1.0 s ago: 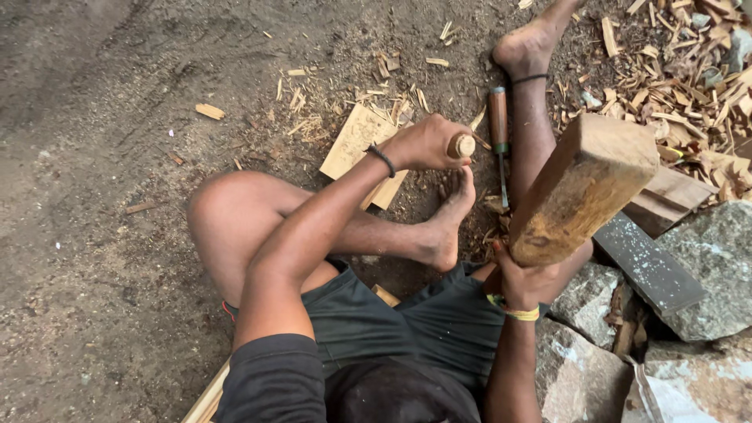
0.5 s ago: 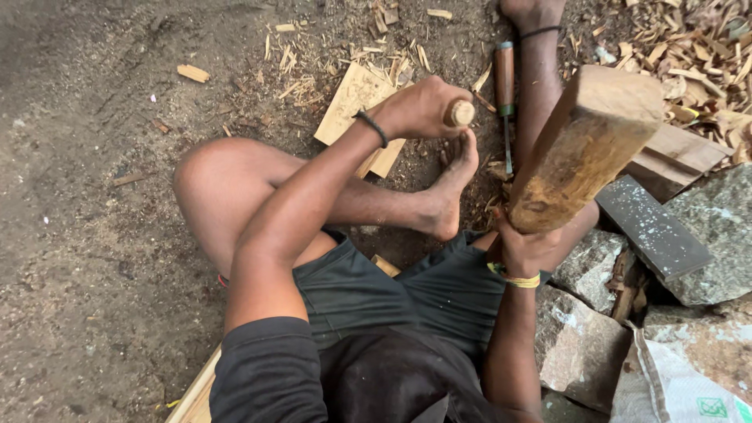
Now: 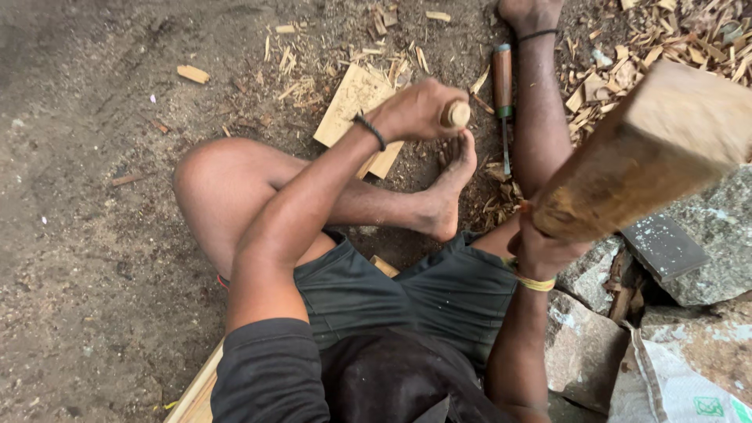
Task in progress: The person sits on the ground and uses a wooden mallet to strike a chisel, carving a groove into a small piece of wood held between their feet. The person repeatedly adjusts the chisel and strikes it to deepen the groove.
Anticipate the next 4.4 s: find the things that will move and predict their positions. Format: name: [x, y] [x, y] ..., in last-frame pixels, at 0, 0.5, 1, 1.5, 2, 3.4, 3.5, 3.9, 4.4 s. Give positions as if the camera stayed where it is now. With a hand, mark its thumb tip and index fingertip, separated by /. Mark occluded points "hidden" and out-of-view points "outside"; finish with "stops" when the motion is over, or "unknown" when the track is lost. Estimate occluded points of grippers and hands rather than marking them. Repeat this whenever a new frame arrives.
large wooden mallet: [635, 162] [535, 134] [523, 126] [500, 118] [513, 94] [475, 110] [487, 112] [496, 114] [439, 101]
chisel with pale-topped wooden handle: [454, 115] [439, 112] [431, 114] [421, 112] [416, 113] [407, 97] [402, 92] [351, 49] [408, 108]
left hand: [462, 125]/[454, 117] [450, 133]/[442, 119] [443, 132]/[437, 119] [434, 136]/[437, 114] [428, 136]/[426, 115] [425, 115]/[425, 92] [422, 95]/[415, 93] [359, 20]/[358, 29] [438, 128]/[421, 122]
right hand: [520, 201]/[583, 197] [503, 191]/[569, 158] [507, 186]/[580, 156] [491, 186]/[562, 147] [503, 171]/[566, 137] [471, 177]/[513, 133] [464, 169]/[504, 131] [465, 152]/[481, 140] [489, 140]/[496, 133]

